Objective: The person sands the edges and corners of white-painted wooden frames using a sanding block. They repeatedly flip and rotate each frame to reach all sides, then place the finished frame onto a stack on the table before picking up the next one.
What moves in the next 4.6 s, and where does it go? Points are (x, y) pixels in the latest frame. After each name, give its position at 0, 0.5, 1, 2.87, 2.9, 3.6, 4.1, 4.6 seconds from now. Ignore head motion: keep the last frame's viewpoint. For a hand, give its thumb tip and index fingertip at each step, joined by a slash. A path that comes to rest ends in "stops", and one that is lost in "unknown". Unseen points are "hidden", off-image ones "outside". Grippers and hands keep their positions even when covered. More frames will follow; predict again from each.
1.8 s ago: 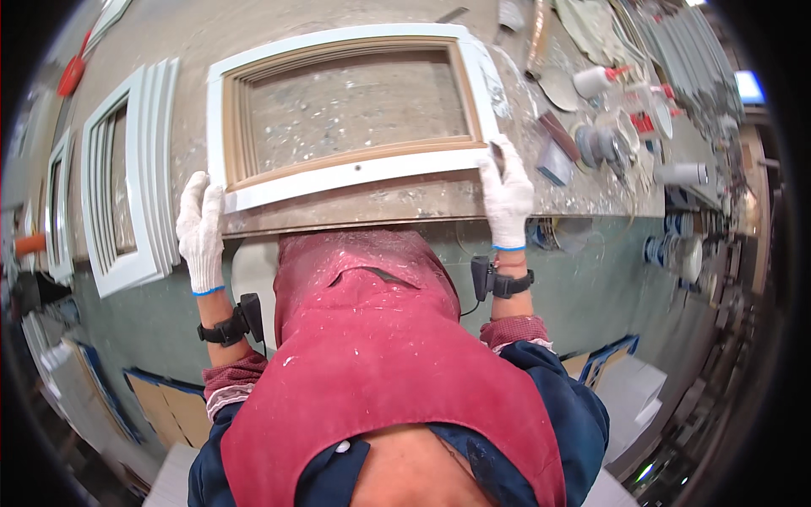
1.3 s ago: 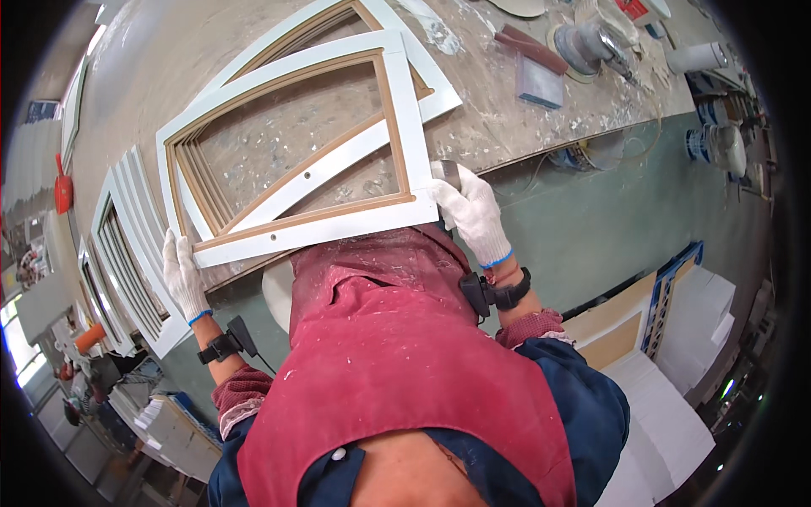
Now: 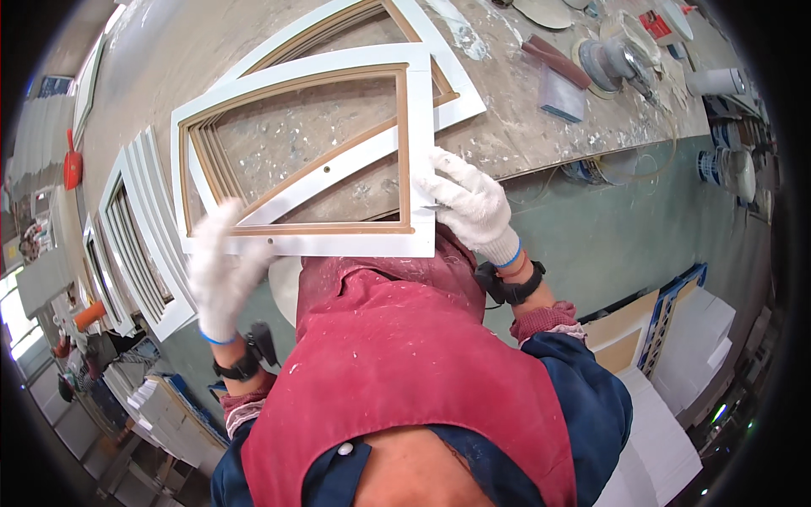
white wooden frame: (298, 152) (280, 139) (271, 147) (345, 66) (349, 69) (354, 77) (347, 69) (344, 80)
small flat sanding blade: (433, 207) (439, 197) (391, 133) hidden hidden hidden (419, 162) (512, 60)
left hand: (261, 246)/(234, 205) (339, 258)/(340, 226) (332, 273)/(328, 231) (334, 136)/(329, 99) (337, 137)/(334, 99) (352, 144)/(351, 110) (348, 145)/(350, 119) (334, 168)/(335, 146)
right hand: (431, 204)/(419, 180) (433, 210)/(434, 174) (407, 147)/(405, 125) (467, 65)/(460, 63) (476, 70)/(465, 69) (448, 115)/(450, 97) (422, 190)/(421, 165) (506, 77)/(510, 73)

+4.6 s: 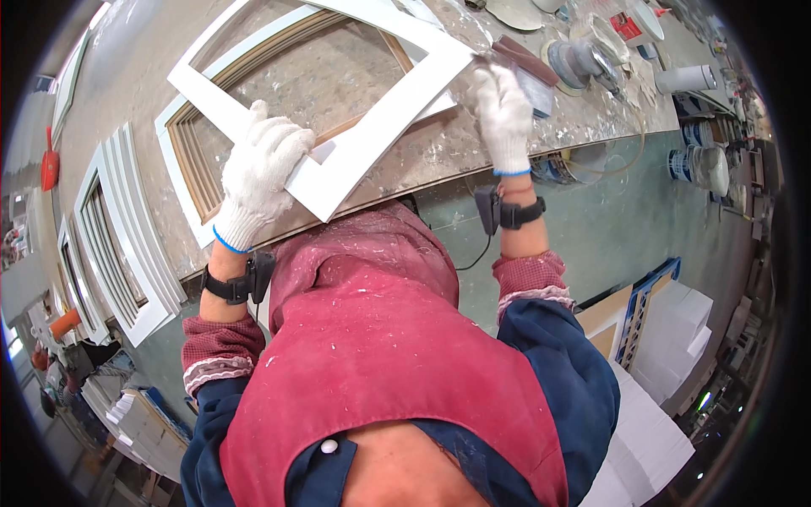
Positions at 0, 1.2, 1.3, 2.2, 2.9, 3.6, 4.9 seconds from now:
white wooden frame: (319, 79) (285, 101) (273, 114) (160, 133) (230, 91) (225, 107) (106, 275)
small flat sanding blade: (482, 58) (500, 52) (500, 39) (161, 262) (117, 109) hidden (366, 136)
left hand: (308, 162)/(310, 139) (210, 144)/(241, 120) (221, 179)/(249, 147) (260, 243)/(240, 168) (314, 223)/(301, 151) (306, 178)/(305, 141) (122, 276)/(123, 266)
right hand: (476, 74)/(480, 72) (482, 56)/(480, 48) (482, 47)/(477, 37) (166, 265)/(146, 247) (107, 113)/(111, 87) (148, 245)/(133, 243) (379, 155)/(369, 143)

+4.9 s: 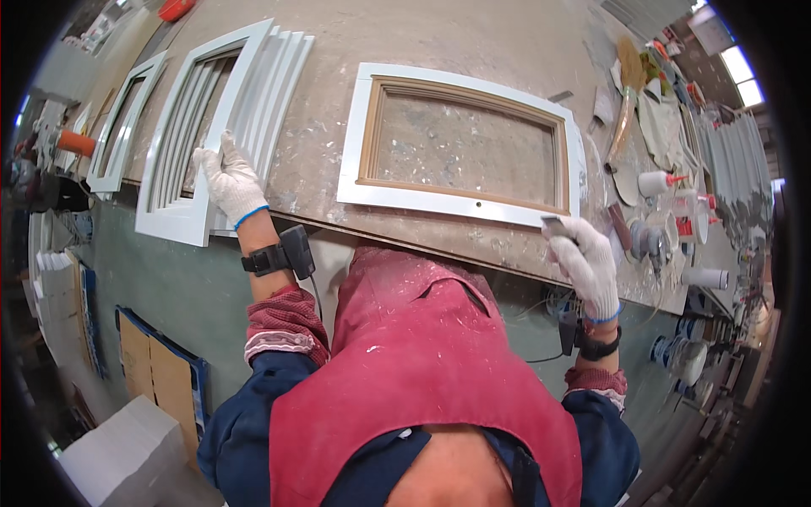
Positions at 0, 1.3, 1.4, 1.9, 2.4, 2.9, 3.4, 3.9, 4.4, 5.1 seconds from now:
white wooden frame: (196, 133) (215, 120) stops
white wooden frame: (465, 143) (434, 161) (433, 160) (433, 169) (433, 173) (474, 161) (443, 152) (454, 175) stops
small flat sanding blade: (554, 226) (516, 282) hidden hidden hidden hidden (619, 191) (583, 194) (534, 271) (552, 245)
left hand: (201, 150)/(204, 143) (422, 245)/(455, 212) (420, 242)/(454, 212) (407, 230)/(428, 206) (310, 178)/(306, 145) (247, 52)/(236, 14) (357, 22)/(349, 3) (464, 280)/(509, 252) (464, 256)/(498, 245) (451, 273)/(472, 259)
right hand: (557, 242)/(548, 230) (524, 291)/(523, 276) (529, 287)/(526, 274) (528, 263)/(533, 245) (531, 256)/(532, 232) (623, 218)/(629, 209) (601, 192)/(598, 193) (579, 202)/(579, 197) (538, 279)/(536, 271) (543, 293)/(551, 282)

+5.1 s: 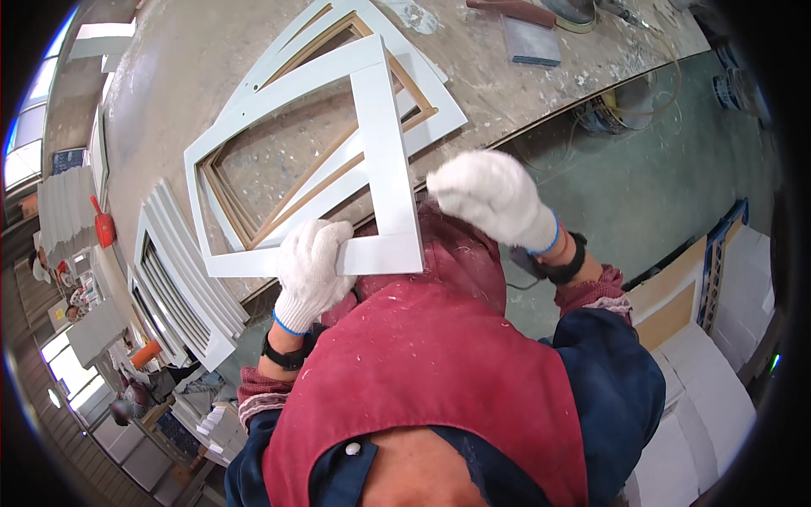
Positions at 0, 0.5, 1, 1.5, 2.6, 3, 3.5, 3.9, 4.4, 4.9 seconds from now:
white wooden frame: (298, 165) (271, 181) (264, 189) (265, 191) (262, 195) (255, 181) (246, 175) (253, 178) (279, 182) (276, 188)
small flat sanding blade: (393, 146) (329, 132) (327, 167) (326, 203) (321, 186) (320, 179) (377, 276) (354, 267) (447, 88) (438, 157)
left hand: (352, 252)/(347, 231) (334, 285)/(318, 272) (328, 292)/(314, 278) (329, 293)/(314, 278) (323, 287)/(306, 275) (313, 262)/(292, 241) (305, 245)/(282, 225) (316, 243)/(291, 220) (358, 229)/(350, 203) (224, 254)/(212, 256)
right hand: (436, 206)/(430, 186) (352, 136)/(347, 113) (310, 3)/outside (345, 186)/(320, 180) (311, 9)/(302, 16) (338, 183)/(299, 172) (390, 268)/(354, 259) (375, 271)/(361, 251) (437, 107)/(438, 93) (428, 176)/(437, 142)

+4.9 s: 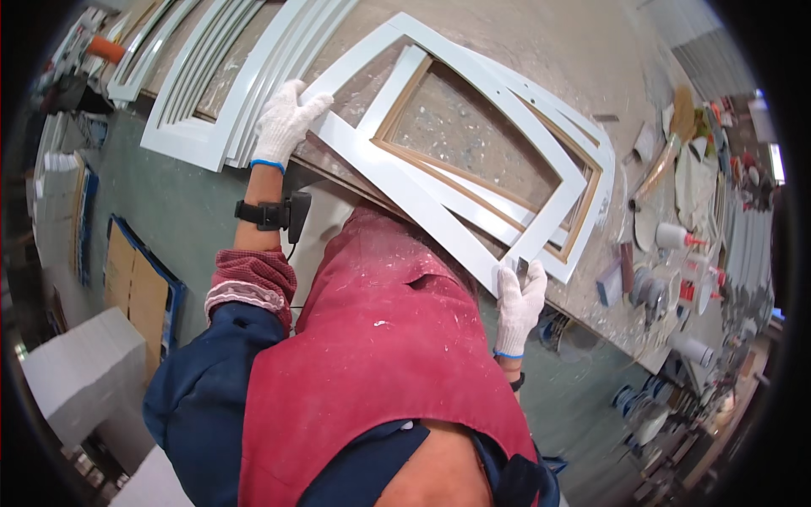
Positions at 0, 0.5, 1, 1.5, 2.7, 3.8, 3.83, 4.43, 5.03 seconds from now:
white wooden frame: (444, 146) (466, 157) (483, 119) (505, 128) (514, 128) (523, 127) (524, 125) (499, 153) (257, 39)
small flat sanding blade: (522, 269) (605, 288) (568, 219) (452, 82) (472, 39) (412, 198) (406, 196) (516, 250) (533, 288)
left hand: (326, 100)/(307, 83) (325, 160)/(363, 133) (450, 235)/(470, 148) (462, 250)/(489, 144) (469, 272)/(498, 176) (479, 261)/(513, 176) (481, 260)/(515, 179) (472, 181)/(489, 178) (209, 137)/(224, 115)
right hand: (508, 270)/(528, 260) (588, 285)/(597, 270) (644, 230)/(647, 220) (486, 104)/(453, 58) (477, 36)/(498, 34) (447, 200)/(435, 189) (439, 201)/(427, 189) (522, 264)/(543, 250) (543, 299)/(545, 287)

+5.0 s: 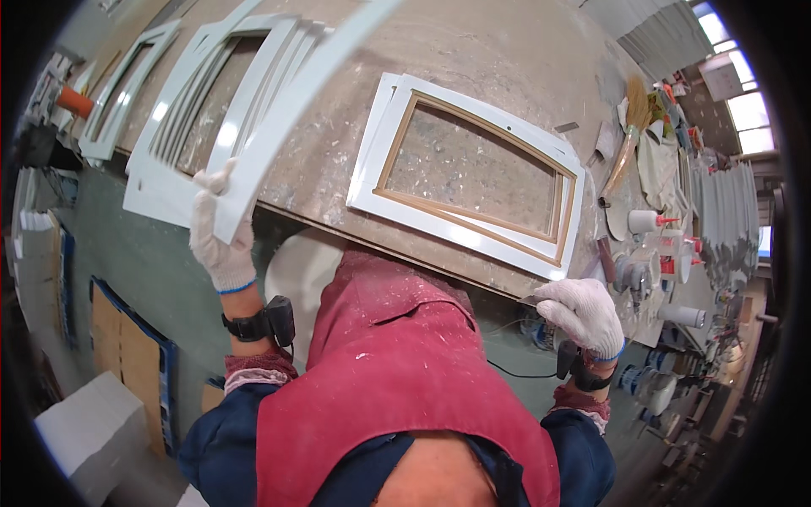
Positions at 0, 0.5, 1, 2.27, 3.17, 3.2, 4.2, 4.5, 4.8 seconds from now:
white wooden frame: (241, 95) (192, 109) (212, 109) stops
white wooden frame: (475, 171) (475, 171) (467, 183) (441, 189) (470, 181) (471, 181) (489, 172) stops
small flat sanding blade: (528, 300) (565, 244) (560, 275) (623, 207) (582, 286) (582, 281) (564, 268) (517, 270) (546, 263)
left hand: (201, 199)/(213, 175) (161, 214)/(174, 221) (464, 268)/(489, 235) (430, 291)/(462, 274) (477, 267)/(509, 238) (480, 263)/(514, 236) (460, 241)/(480, 240) (465, 243)/(484, 242) (467, 250)/(483, 243)
right hand: (540, 309)/(539, 298) (563, 255)/(563, 241) (550, 276)/(551, 270) (617, 219)/(620, 210) (554, 299)/(588, 277) (557, 294)/(591, 271) (561, 274)/(549, 270) (514, 283)/(521, 276) (545, 274)/(546, 270)

